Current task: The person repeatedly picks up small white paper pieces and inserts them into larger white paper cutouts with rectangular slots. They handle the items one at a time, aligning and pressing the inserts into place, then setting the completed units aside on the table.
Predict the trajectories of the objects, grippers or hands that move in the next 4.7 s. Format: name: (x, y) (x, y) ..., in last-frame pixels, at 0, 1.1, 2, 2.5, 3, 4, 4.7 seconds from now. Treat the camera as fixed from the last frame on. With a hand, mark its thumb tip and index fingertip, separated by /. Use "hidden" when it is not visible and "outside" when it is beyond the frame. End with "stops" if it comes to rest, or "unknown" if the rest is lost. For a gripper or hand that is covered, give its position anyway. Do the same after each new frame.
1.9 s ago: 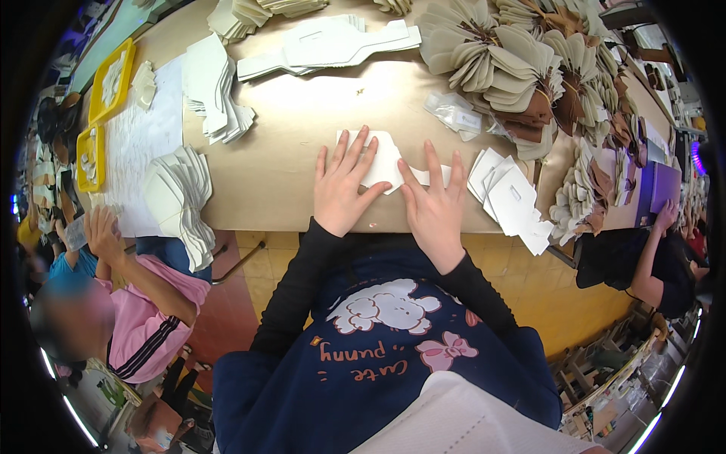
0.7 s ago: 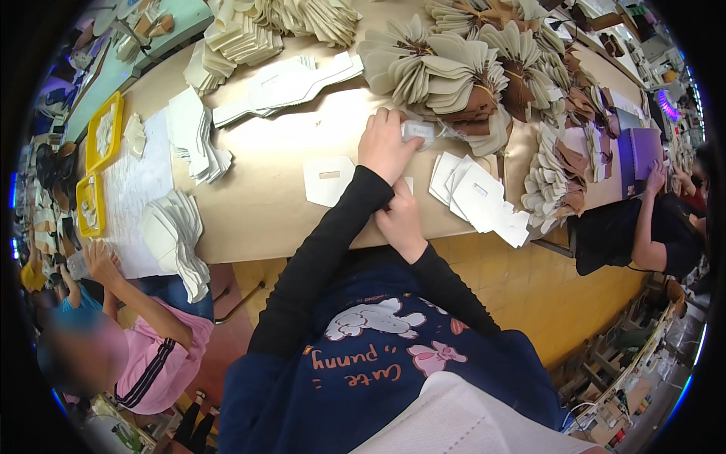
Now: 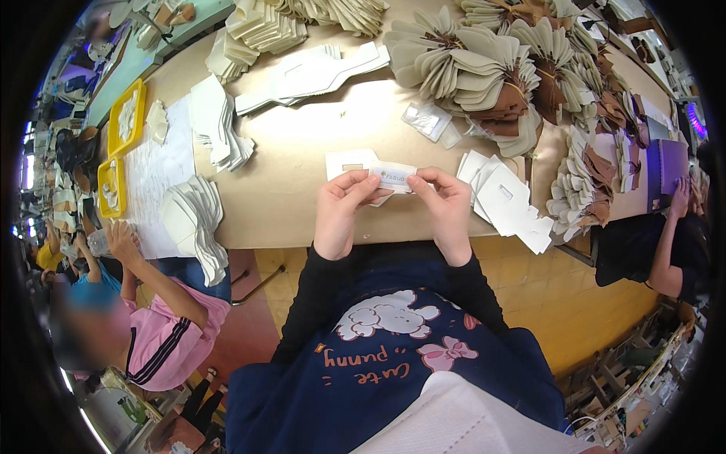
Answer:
small translucent rectangular label: (392, 177) (392, 186) (403, 187) (403, 194) (395, 200) (401, 193) (391, 196)
left hand: (375, 178)/(380, 175) (381, 204)/(386, 184) (382, 204)/(394, 185) (386, 209)/(396, 191) (391, 208)/(394, 197) (389, 206)/(394, 190) (380, 199)/(384, 196)
right hand: (409, 181)/(406, 178) (397, 204)/(392, 195) (406, 201)/(408, 197) (407, 202)/(408, 200) (402, 210)/(403, 206) (404, 202)/(407, 200) (399, 205)/(405, 202)

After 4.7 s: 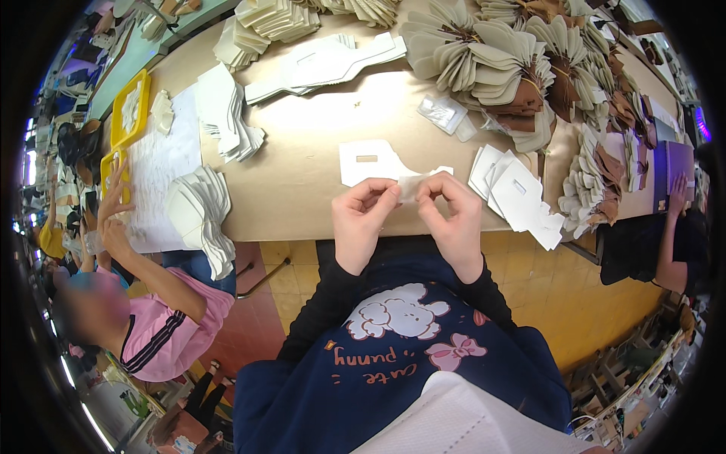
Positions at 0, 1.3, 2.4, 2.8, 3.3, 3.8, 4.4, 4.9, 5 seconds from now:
small translucent rectangular label: (408, 188) (351, 122) stops
small translucent rectangular label: hidden (439, 112) (437, 129) (401, 155) (425, 159) (425, 173) (433, 168) (431, 185) (446, 185)
left hand: (395, 191)/(399, 188) (424, 120)/(417, 102) (423, 124)/(422, 120) (378, 150)/(379, 144) (405, 182)/(413, 166) (409, 195)/(416, 178) (409, 195)/(420, 177) (414, 193)/(426, 178) (427, 193)/(438, 181)
right hand: (415, 197)/(421, 195) (467, 194)/(459, 194) (455, 153)/(454, 122) (450, 156)/(450, 137) (423, 181)/(423, 168) (426, 183)/(429, 177) (429, 185)/(432, 179) (437, 181)/(437, 173) (448, 171)/(447, 166)

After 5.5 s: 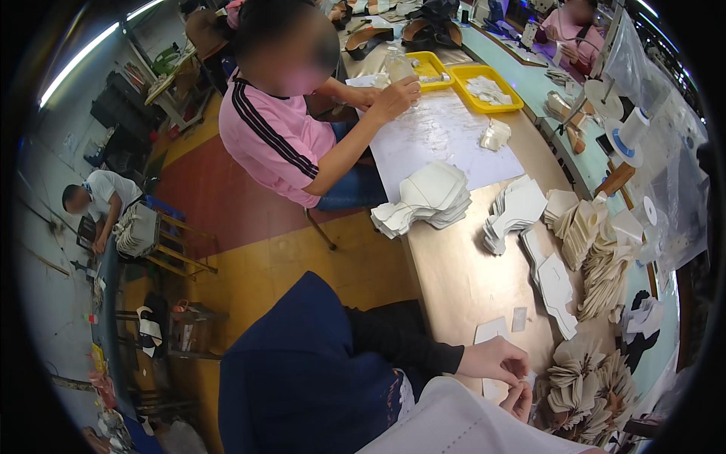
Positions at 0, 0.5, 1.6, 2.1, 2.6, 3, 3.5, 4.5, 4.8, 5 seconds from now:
small translucent rectangular label: hidden hidden hidden (495, 387) (500, 386) (505, 385) (523, 360) (541, 354) stops
small translucent rectangular label: hidden hidden hidden (526, 384) (526, 384) (526, 384) (526, 384) (524, 388) (507, 409) (511, 417)
left hand: (516, 383)/(520, 375) (509, 375)/(525, 368) (486, 380)/(509, 370) (486, 381)/(507, 371) (484, 389)/(497, 380) (497, 370)/(508, 357) (518, 343)/(520, 335) (511, 380)/(518, 375) (493, 398)/(505, 397) (499, 402)/(517, 397)
right hand: (525, 386)/(523, 383) (520, 381)/(520, 376) (499, 384)/(502, 379) (483, 390)/(486, 389) (476, 393)/(470, 397) (487, 399)/(485, 402) (491, 414)/(488, 415) (477, 420)/(478, 414) (489, 419)/(497, 416) (493, 418)/(499, 417)

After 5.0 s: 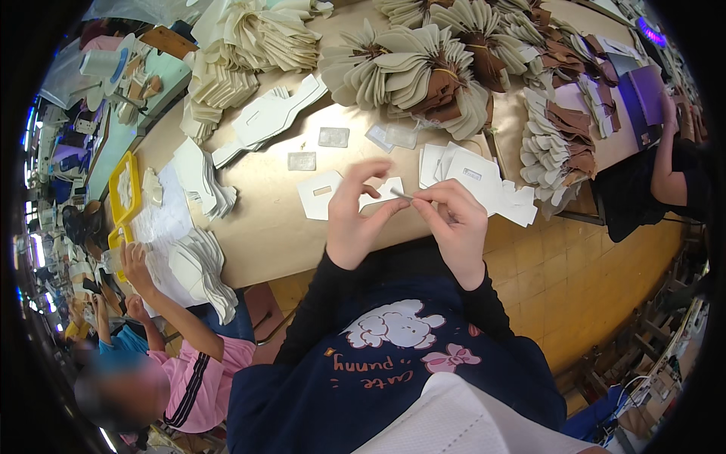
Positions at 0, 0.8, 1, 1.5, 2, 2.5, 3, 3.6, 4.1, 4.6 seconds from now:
small translucent rectangular label: (403, 196) (417, 192) (417, 190) (413, 193) (416, 192) (413, 201) (410, 205) (414, 199) (418, 202) (413, 205)
left hand: (397, 193)/(388, 171) (399, 214)/(410, 190) (400, 214)/(411, 190) (397, 208)/(408, 184) (396, 208)/(408, 187) (401, 213)/(411, 190) (401, 213)/(411, 190) (402, 213)/(410, 189) (399, 207)/(400, 197) (399, 211)/(402, 205)
right hand: (418, 202)/(418, 193) (415, 212)/(414, 206) (416, 210)/(419, 208) (414, 208)/(414, 204) (412, 205)/(414, 205) (416, 204)/(414, 204) (415, 206)/(414, 205) (414, 205)/(415, 205) (423, 207)/(425, 208) (412, 212)/(419, 214)

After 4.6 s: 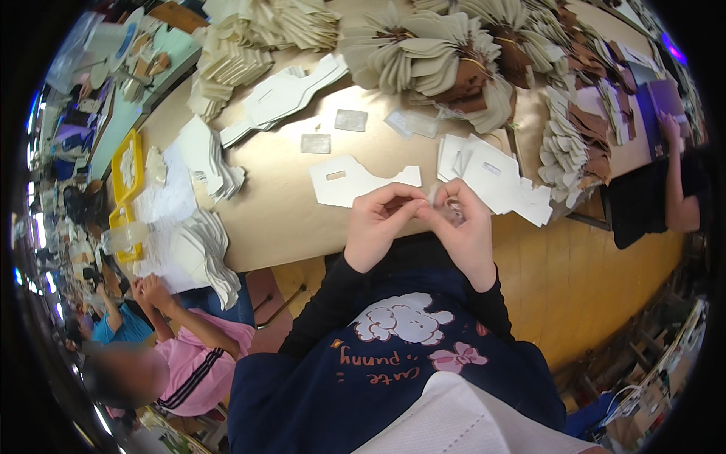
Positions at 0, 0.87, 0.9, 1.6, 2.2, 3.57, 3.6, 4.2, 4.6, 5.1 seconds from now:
small translucent rectangular label: (431, 196) (277, 165) stops
small translucent rectangular label: (422, 125) (422, 125) (422, 125) (421, 136) (382, 154) (388, 154) stops
small translucent rectangular label: (399, 124) (399, 124) (399, 124) (399, 124) (399, 124) (449, 203) (448, 203) (440, 208) (440, 208) hidden
left hand: (417, 202)/(420, 195) (288, 160)/(275, 151) (312, 155)/(300, 143) (420, 144)/(409, 129) (373, 143)/(369, 130) (434, 216)/(432, 166) (435, 217)/(432, 165) (427, 216)/(443, 181) stops
right hand: (430, 203)/(437, 206) (528, 199)/(535, 204) (525, 201)/(532, 207) (484, 206)/(480, 200) (474, 204)/(468, 199) (466, 209)/(465, 201) (465, 209)/(464, 201) (452, 217)/(450, 208) (441, 214)/(439, 206) (442, 214)/(444, 210)

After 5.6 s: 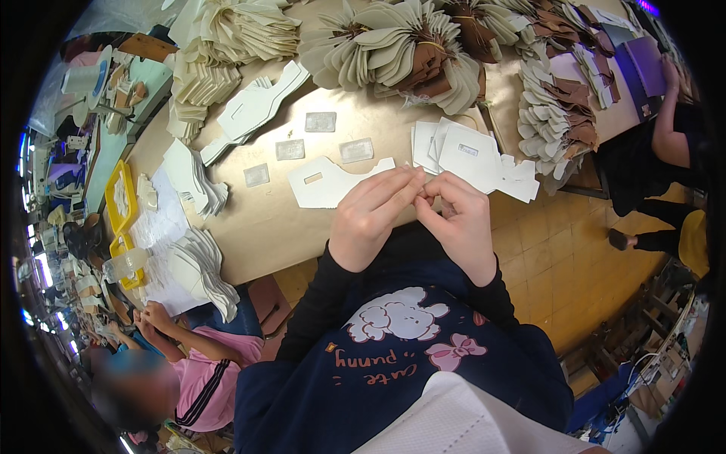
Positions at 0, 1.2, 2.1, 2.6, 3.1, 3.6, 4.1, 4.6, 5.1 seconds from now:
small translucent rectangular label: hidden hidden hidden hidden hidden (417, 212) (390, 190) (378, 178) (255, 164)
left hand: (403, 203)/(421, 174) (404, 203)/(421, 173) (407, 204)/(424, 174) (402, 203)/(421, 172) (408, 208)/(425, 181) (410, 220)/(419, 185) (378, 186)/(378, 155) (359, 180)/(359, 153) (240, 163)/(243, 145)
right hand: (418, 200)/(422, 198) (420, 203)/(424, 199) (422, 202)/(427, 199) (421, 203)/(420, 197) (421, 205)/(426, 204) (420, 205)/(421, 202) (414, 190)/(417, 189) (418, 170)/(425, 173) (641, 269)/(640, 260)

